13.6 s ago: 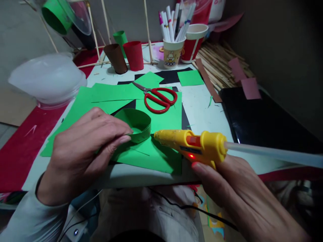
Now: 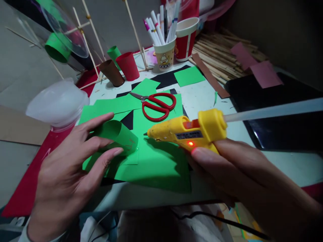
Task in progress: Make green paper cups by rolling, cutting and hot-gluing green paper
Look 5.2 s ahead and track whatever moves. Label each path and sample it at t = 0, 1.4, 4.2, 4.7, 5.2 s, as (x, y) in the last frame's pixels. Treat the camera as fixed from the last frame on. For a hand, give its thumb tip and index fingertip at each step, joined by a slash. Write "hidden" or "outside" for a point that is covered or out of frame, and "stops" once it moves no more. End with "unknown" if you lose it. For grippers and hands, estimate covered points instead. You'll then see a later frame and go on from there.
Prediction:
yellow hot glue gun: hidden (166, 126) (174, 131) (175, 140) (177, 126)
left hand: (116, 148)/(116, 152) (113, 151)/(117, 152) (120, 153)/(114, 153) stops

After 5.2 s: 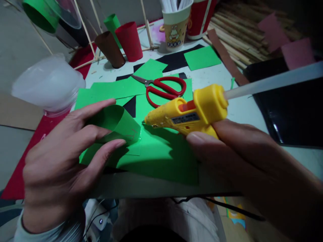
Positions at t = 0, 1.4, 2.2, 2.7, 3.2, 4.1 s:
yellow hot glue gun: (189, 114) (223, 44) (195, 69) (187, 70) stops
rolled green paper tube: (119, 124) (85, 129) (127, 135) stops
left hand: (121, 140)/(113, 141) (89, 139)/(94, 146) (96, 137)/(103, 120) (101, 137)/(122, 123) (110, 143)/(127, 130) (110, 143)/(131, 133)
right hand: (185, 128)/(194, 156) (221, 29)/(195, 54) (202, 71)/(208, 92) (147, 163)/(132, 103) (165, 154)/(147, 94) (133, 122)/(122, 128)

